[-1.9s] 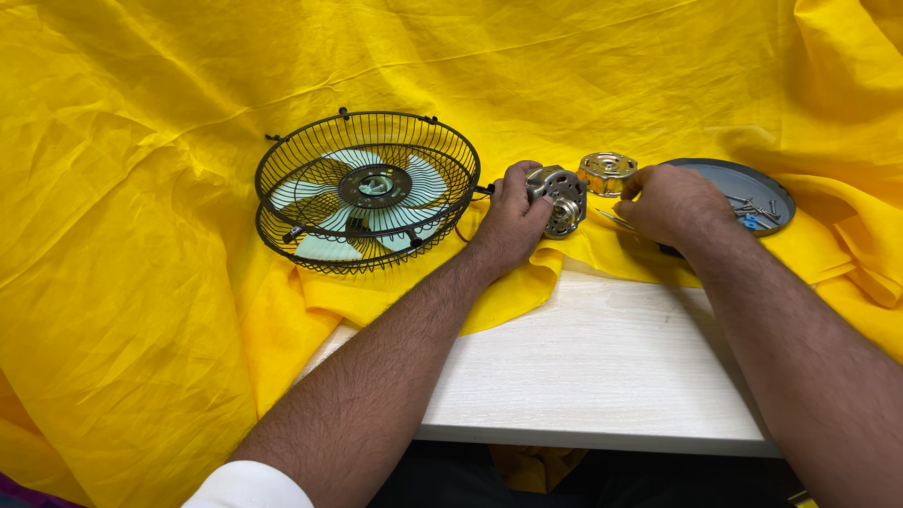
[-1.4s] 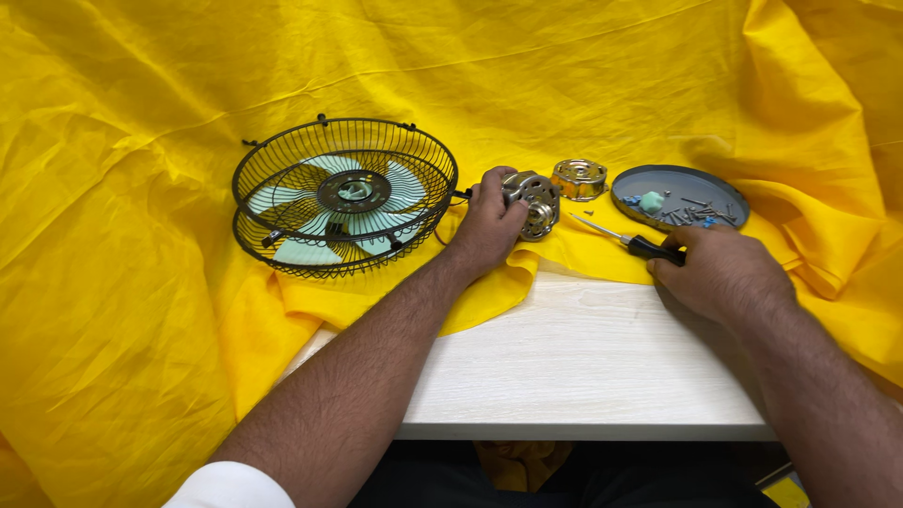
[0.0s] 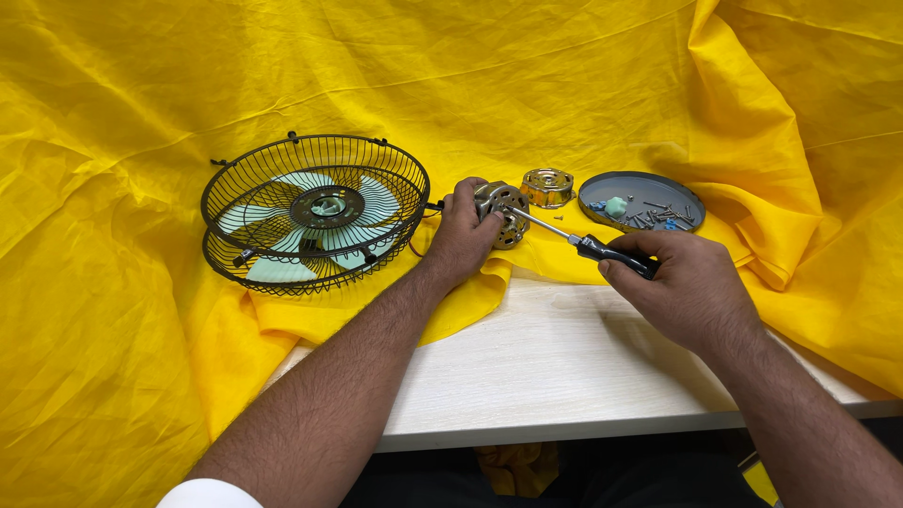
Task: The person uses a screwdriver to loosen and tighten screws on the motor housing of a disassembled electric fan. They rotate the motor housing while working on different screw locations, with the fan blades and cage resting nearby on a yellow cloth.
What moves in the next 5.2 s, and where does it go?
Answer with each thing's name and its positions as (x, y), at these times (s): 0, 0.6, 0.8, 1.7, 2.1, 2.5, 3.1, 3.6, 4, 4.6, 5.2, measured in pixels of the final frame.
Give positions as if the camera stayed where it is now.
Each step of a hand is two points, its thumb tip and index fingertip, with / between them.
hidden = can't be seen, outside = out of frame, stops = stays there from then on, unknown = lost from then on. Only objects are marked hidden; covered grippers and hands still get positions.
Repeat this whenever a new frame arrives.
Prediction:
black-handled screwdriver: (588, 247) (588, 244) (587, 246) (583, 246) (596, 256) (612, 269) stops
right hand: (605, 270)/(619, 256) (601, 265)/(618, 254) (603, 265)/(616, 258) (586, 266)/(603, 245) (505, 210)/(521, 208) (502, 212)/(514, 211) (498, 212)/(514, 211) (502, 214)/(505, 204) (499, 212)/(512, 207) stops

